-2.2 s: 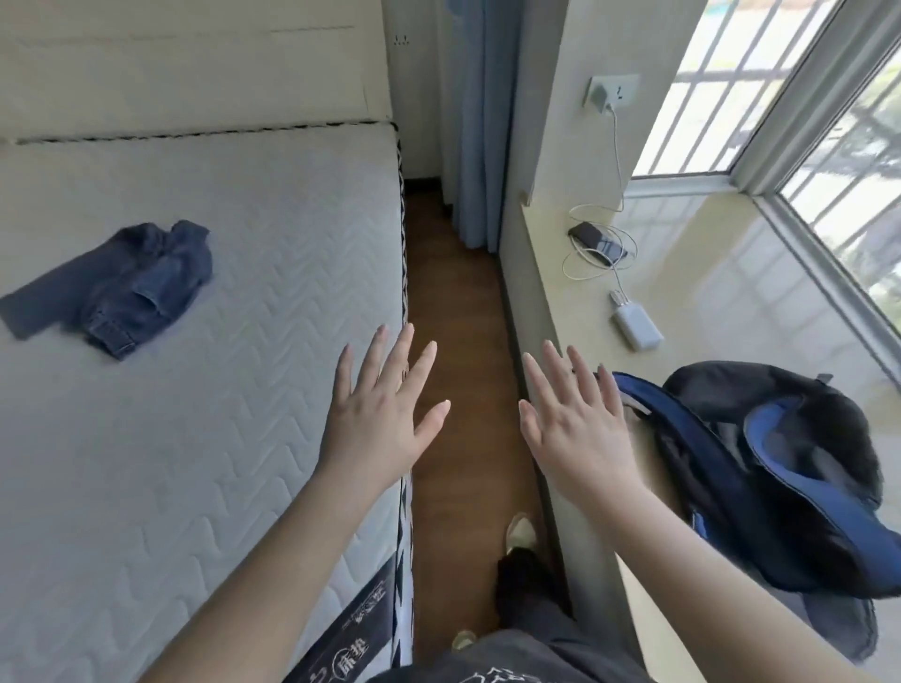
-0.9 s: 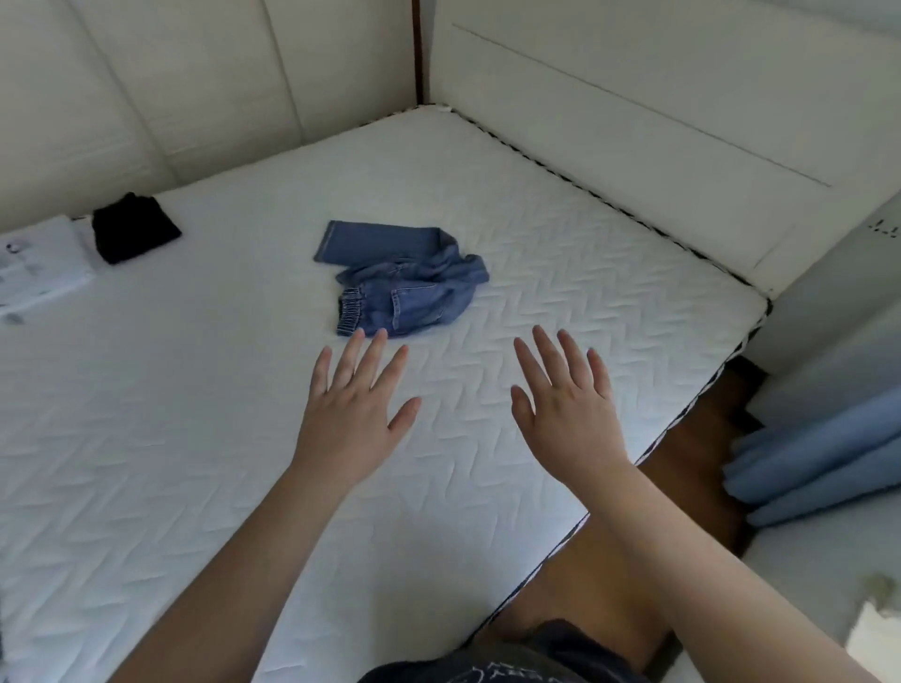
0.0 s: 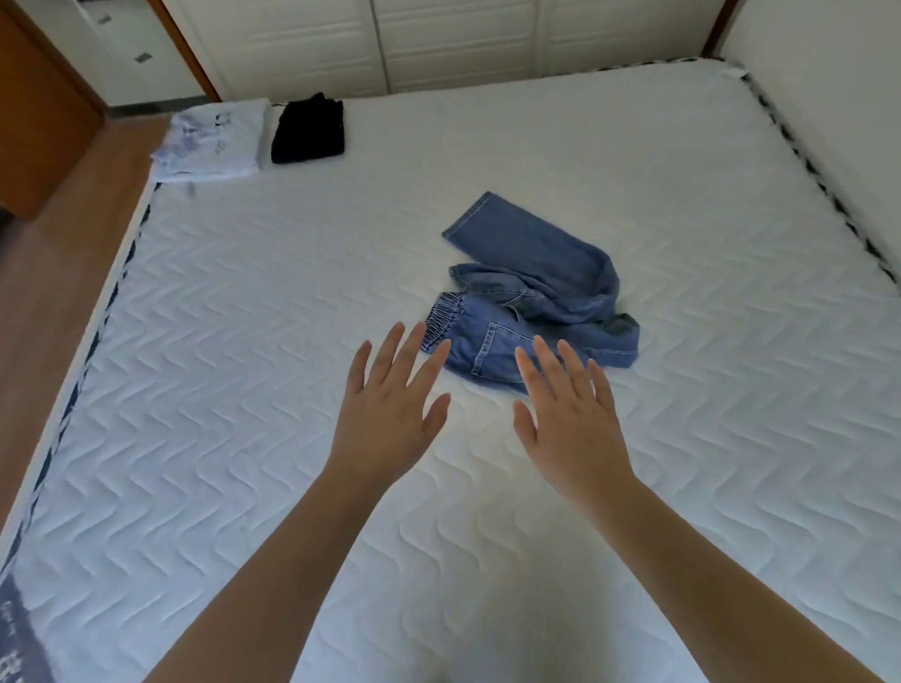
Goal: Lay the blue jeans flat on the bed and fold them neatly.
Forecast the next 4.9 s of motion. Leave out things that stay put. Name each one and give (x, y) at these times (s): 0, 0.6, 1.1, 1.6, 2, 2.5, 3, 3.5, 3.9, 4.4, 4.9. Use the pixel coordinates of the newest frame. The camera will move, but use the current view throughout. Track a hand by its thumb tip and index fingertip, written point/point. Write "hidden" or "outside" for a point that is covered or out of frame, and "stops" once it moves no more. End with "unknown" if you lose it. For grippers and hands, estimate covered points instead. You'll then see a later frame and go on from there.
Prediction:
blue jeans: (542, 299) (542, 299) (545, 308) (545, 335) (540, 363) (530, 399) (499, 445) (514, 508) (517, 515) (477, 494) (301, 621)
left hand: (445, 392)/(439, 344) (443, 353)/(441, 324) (434, 356)/(429, 344) (439, 432)/(431, 420) (465, 507)/(459, 503) (489, 624)/(513, 619) (434, 675)/(463, 644) (433, 672)/(420, 604) outside/(459, 612) (274, 611)/(307, 597) outside
right hand: (522, 404)/(528, 353) (486, 347)/(488, 312) (487, 359)/(489, 334) (491, 405)/(490, 388) (492, 480)/(494, 468) (484, 542)/(499, 497) (530, 606)/(526, 586) outside/(587, 682) outside outside/(634, 650) (479, 637)/(431, 616)

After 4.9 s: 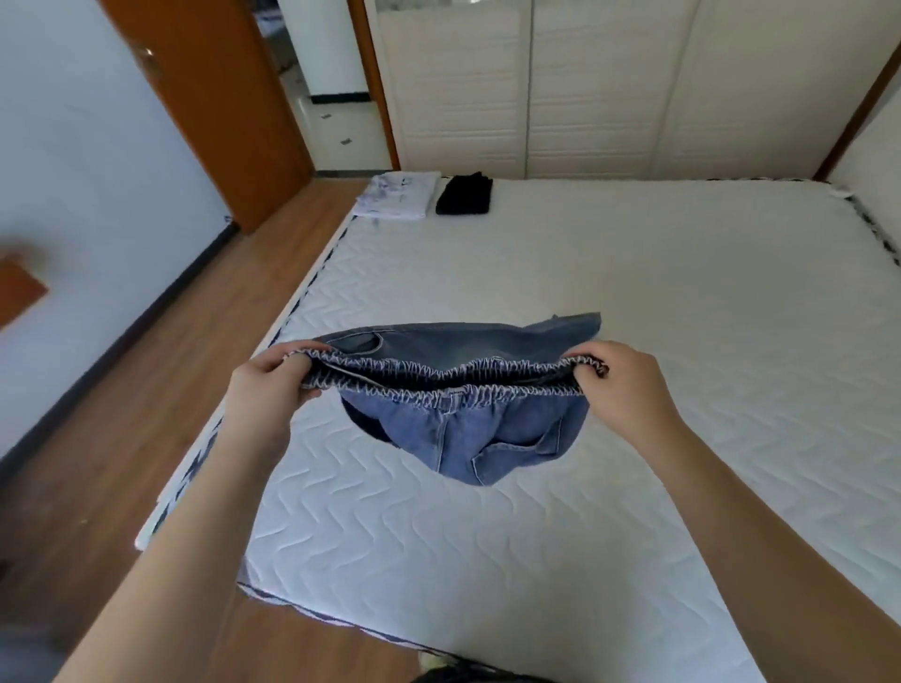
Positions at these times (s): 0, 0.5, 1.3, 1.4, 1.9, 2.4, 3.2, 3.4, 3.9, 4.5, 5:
blue jeans: (465, 408) (280, 513) (84, 548) (95, 524) (22, 468) outside outside outside (18, 338) (47, 322) (100, 287)
left hand: (304, 360)/(326, 347) (20, 484)/(46, 464) outside outside outside outside outside outside (16, 270)/(15, 261) (78, 251)/(84, 247) (146, 218)/(155, 216)
right hand: (585, 368)/(562, 359) (372, 391)/(345, 388) (144, 447)/(149, 427) (133, 425)/(143, 403) (63, 359)/(68, 343) outside/(3, 341) (71, 323)/(78, 310) (74, 320)/(84, 305) (70, 318)/(83, 320) (76, 325)/(62, 340) (119, 259)/(130, 280)

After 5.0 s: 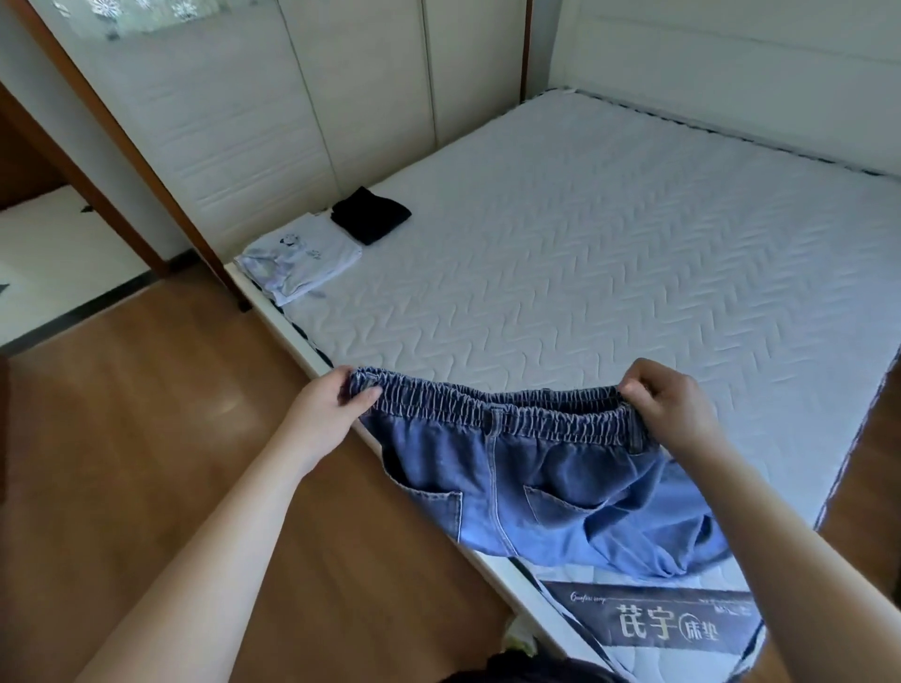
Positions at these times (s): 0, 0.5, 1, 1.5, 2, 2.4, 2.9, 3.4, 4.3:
blue jeans: (542, 486) (431, 400) (373, 335) (418, 308) (418, 179) (412, 91) (428, 9) outside (394, 69)
left hand: (377, 387)/(376, 378) (340, 299)/(349, 298) (334, 239)/(342, 239) (368, 209)/(370, 209) (393, 60)/(405, 69) outside outside outside outside
right hand: (616, 379)/(629, 398) (499, 368)/(511, 356) (417, 327)/(432, 299) (487, 294)/(499, 288) (517, 131)/(527, 130) outside outside outside outside

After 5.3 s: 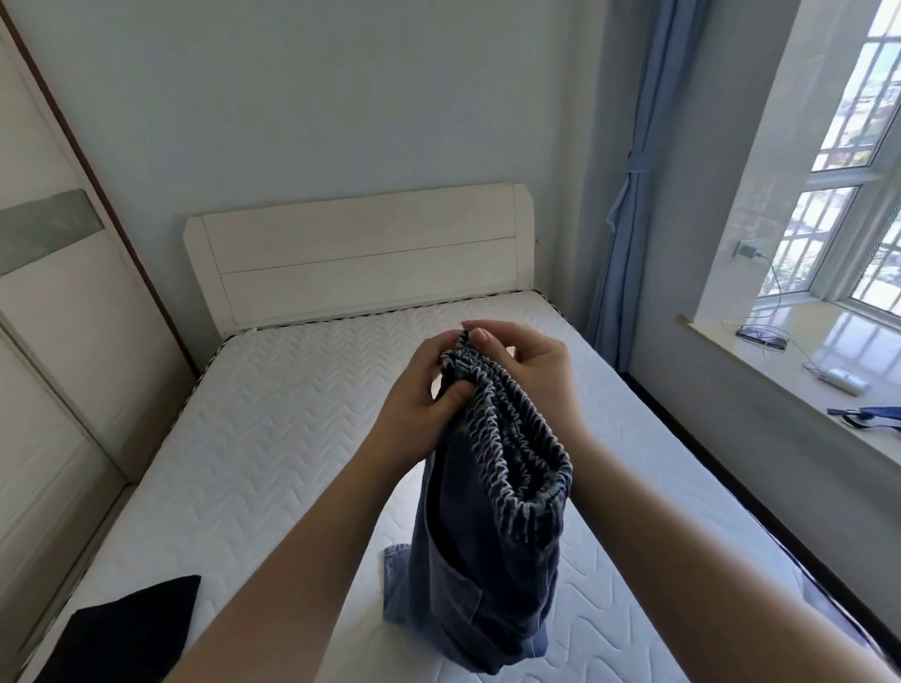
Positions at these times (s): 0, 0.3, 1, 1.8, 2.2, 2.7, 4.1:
blue jeans: (486, 535) (479, 519) (468, 552) (478, 524) (502, 508) (452, 484) (651, 454)
left hand: (469, 380)/(470, 335) (450, 369)/(445, 356) (443, 444)/(427, 423) (485, 430)/(481, 404) (486, 416)/(490, 382) (442, 389)/(447, 353) (453, 423)/(440, 406)
right hand: (467, 329)/(462, 324) (577, 376)/(522, 397) (525, 488)/(520, 462) (525, 481)/(517, 453) (596, 544)/(543, 575) (542, 495)/(506, 510) (691, 323)/(700, 353)

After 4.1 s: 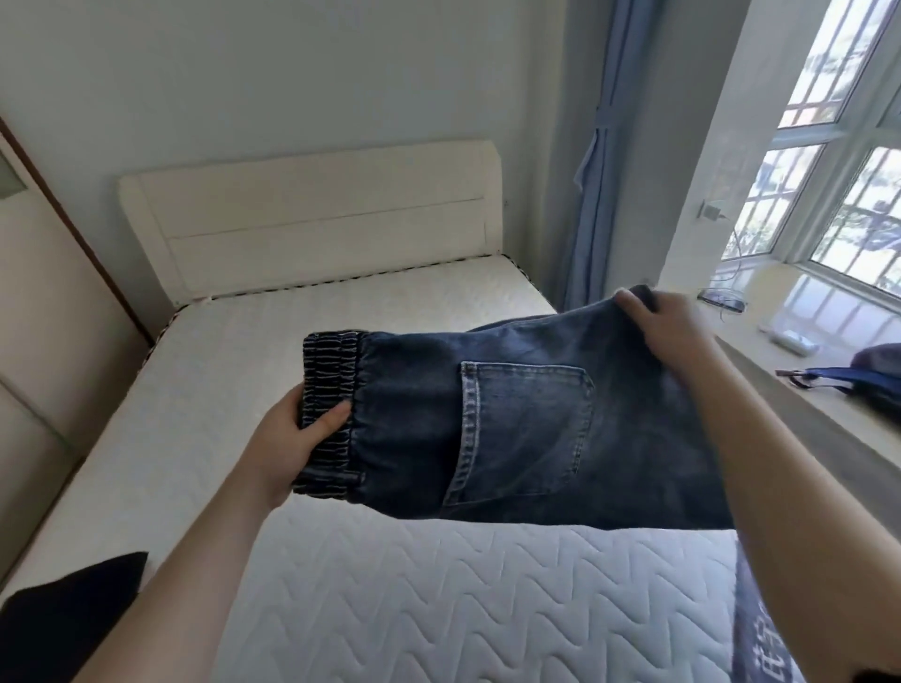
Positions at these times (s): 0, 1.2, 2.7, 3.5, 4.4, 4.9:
blue jeans: (563, 430) (370, 640) (388, 635) (417, 636) (389, 614) (376, 641)
left hand: (351, 403)/(345, 384) outside (315, 672)/(325, 636) (505, 671)/(511, 624) (457, 608)/(463, 597) (319, 667)/(311, 652)
right hand: (615, 291)/(624, 322) (355, 564)/(364, 576) (422, 585)/(421, 571) (629, 618)/(668, 637) (464, 650)/(449, 640) (479, 623)/(469, 604)

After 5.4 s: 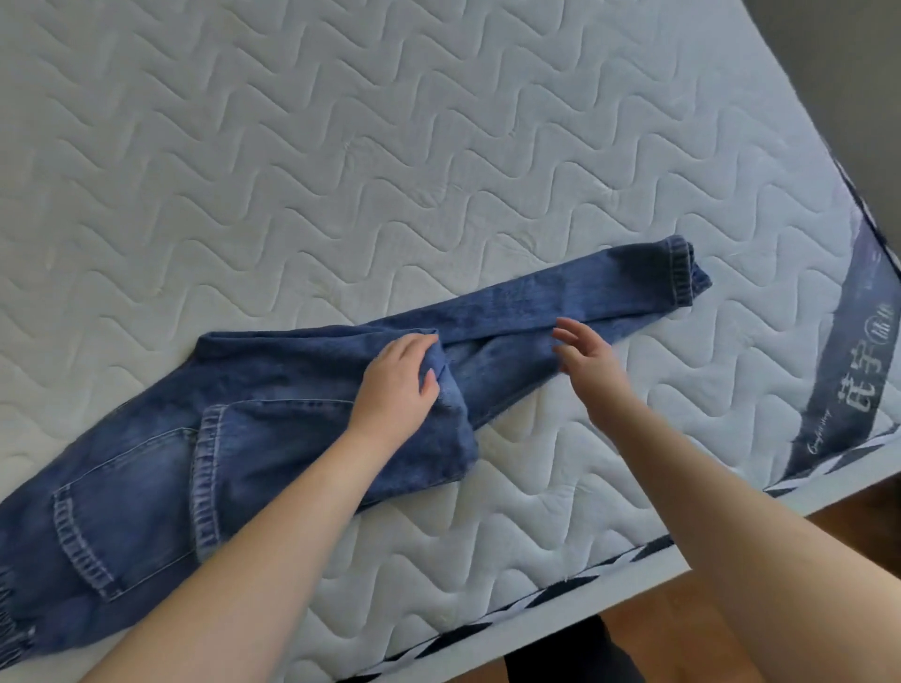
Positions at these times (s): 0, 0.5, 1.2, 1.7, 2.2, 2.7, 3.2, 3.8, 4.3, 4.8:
blue jeans: (317, 415) (421, 363) (499, 368) (480, 370) (486, 367) (489, 375) (436, 381) (424, 390) (420, 384) (428, 395)
left hand: (428, 369)/(430, 334) (582, 315)/(608, 272) (642, 213)/(640, 211) (616, 209)/(612, 204) (626, 219)/(609, 213) (603, 237)/(596, 223) (530, 285)/(522, 277) (455, 318)/(445, 300) (382, 325)/(386, 306) (317, 342)/(314, 333)
right hand: (563, 348)/(556, 321) (689, 318)/(704, 304) (719, 314)/(742, 322) (694, 309)/(702, 307) (716, 309)/(719, 317) (728, 316)/(738, 319) (577, 365)/(569, 328) (610, 332)/(627, 296) (524, 370)/(527, 326) (446, 312)/(414, 286)

